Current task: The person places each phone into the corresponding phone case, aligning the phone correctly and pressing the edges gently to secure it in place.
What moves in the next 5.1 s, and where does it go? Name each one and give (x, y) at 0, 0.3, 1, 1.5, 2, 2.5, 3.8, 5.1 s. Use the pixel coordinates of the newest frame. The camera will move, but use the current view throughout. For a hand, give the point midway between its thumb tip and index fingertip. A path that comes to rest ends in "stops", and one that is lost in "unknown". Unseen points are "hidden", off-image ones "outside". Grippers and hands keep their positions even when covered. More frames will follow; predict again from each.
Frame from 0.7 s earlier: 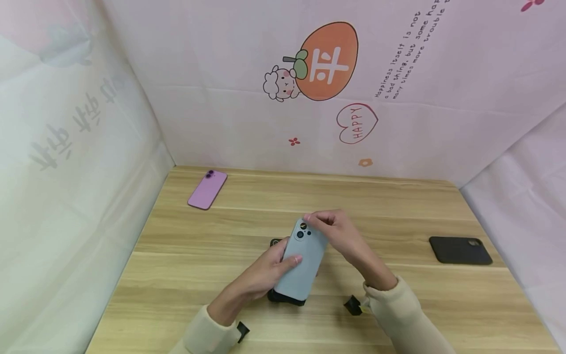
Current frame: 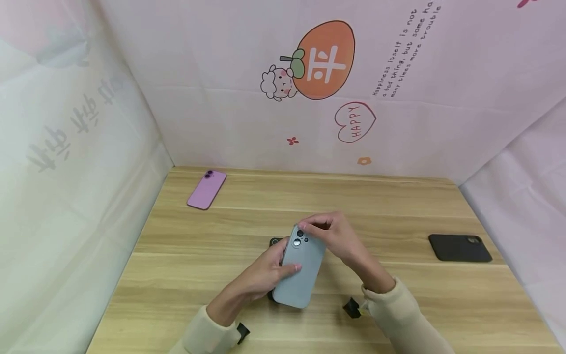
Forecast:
light blue phone case: (300, 266) (299, 267) (293, 259) (293, 259) (296, 259) (288, 244) (283, 241) (285, 241)
left hand: (308, 251) (307, 252) (300, 244) (301, 242) (299, 242) (288, 229) (274, 222) (272, 222)
right hand: (305, 227) (305, 228) (314, 227) (315, 228) (315, 229) (306, 240) (310, 245) (316, 244)

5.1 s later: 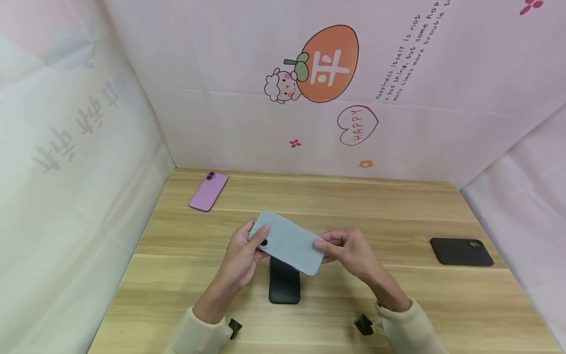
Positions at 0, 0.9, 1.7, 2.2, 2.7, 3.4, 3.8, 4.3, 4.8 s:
light blue phone case: (287, 243) (284, 230) (290, 237) (295, 254) (275, 259) (252, 261) (249, 262) stops
left hand: (275, 224) (269, 215) (278, 217) (290, 231) (269, 236) (247, 250) stops
right hand: (319, 246) (305, 254) (310, 254) (308, 257) (289, 263) (267, 267) (266, 261) (264, 262) (264, 272)

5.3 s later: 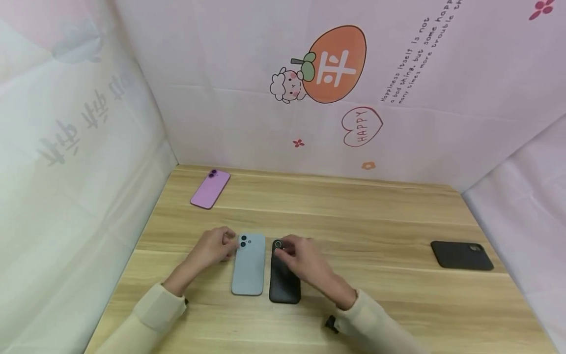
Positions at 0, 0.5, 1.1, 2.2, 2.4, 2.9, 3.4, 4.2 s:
black phone case: (462, 256) (462, 256) (462, 256) (450, 254) (448, 256) (448, 250) (446, 248) (433, 238)
left hand: (241, 240) (213, 204) (205, 196) (210, 200) (211, 200) (216, 198) (218, 192) (216, 188)
right hand: (284, 247) (384, 230) (475, 260) (458, 248) (455, 251) (456, 250) (454, 247) (438, 234)

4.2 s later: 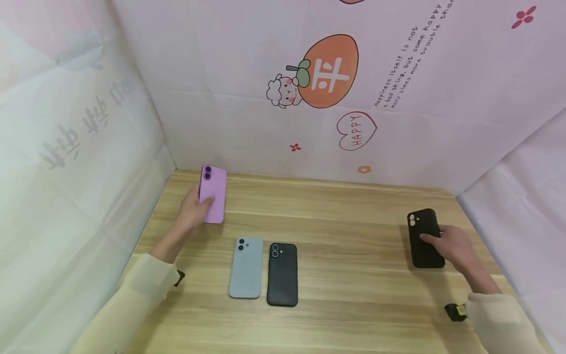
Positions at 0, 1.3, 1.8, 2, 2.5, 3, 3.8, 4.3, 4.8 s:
pink phone: (212, 195) (269, 235) (281, 241) (283, 242) (287, 245) (293, 248) hidden hidden hidden
black phone case: (426, 238) (343, 230) (316, 233) (309, 234) (299, 235) (293, 240) (291, 246) (301, 257) (303, 259)
left hand: (214, 191) (276, 230) (286, 234) (289, 235) (290, 228) (295, 231) (295, 237) (305, 248) (307, 252)
right hand: (432, 235) (346, 226) (319, 228) (312, 229) (302, 231) (297, 233) (317, 220) (309, 218) (306, 221)

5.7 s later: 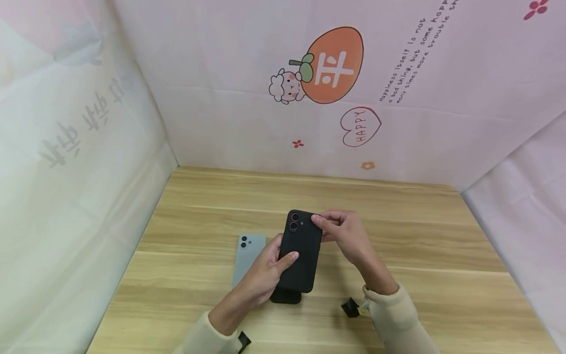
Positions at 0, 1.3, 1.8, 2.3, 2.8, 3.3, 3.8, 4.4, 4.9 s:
black phone case: (299, 251) (298, 252) (297, 253) (288, 239) (289, 243) (295, 281) (288, 250) stops
left hand: (305, 244) (304, 244) (300, 241) (290, 230) (290, 231) (294, 256) (279, 237) (279, 232) (280, 232)
right hand: (317, 220) (317, 222) (314, 224) (303, 245) (305, 255) (314, 281) (315, 247) (320, 239) (322, 240)

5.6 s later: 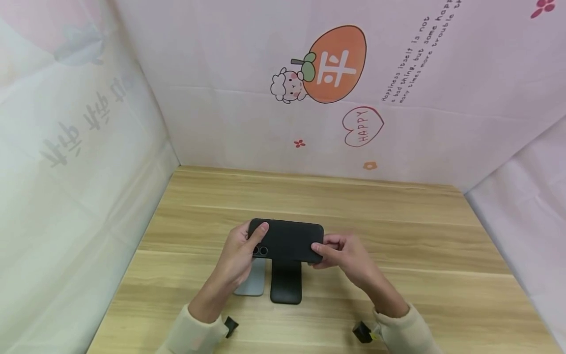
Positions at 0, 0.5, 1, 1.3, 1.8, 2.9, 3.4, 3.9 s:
black phone case: (286, 241) (283, 238) (284, 239) (285, 240) (285, 242) (284, 263) (281, 233) (276, 209)
left hand: (275, 227) (272, 225) (272, 225) (273, 227) (273, 227) (282, 243) (272, 220) (270, 203)
right hand: (316, 249) (310, 255) (311, 256) (312, 260) (312, 263) (296, 259) (295, 232) (291, 215)

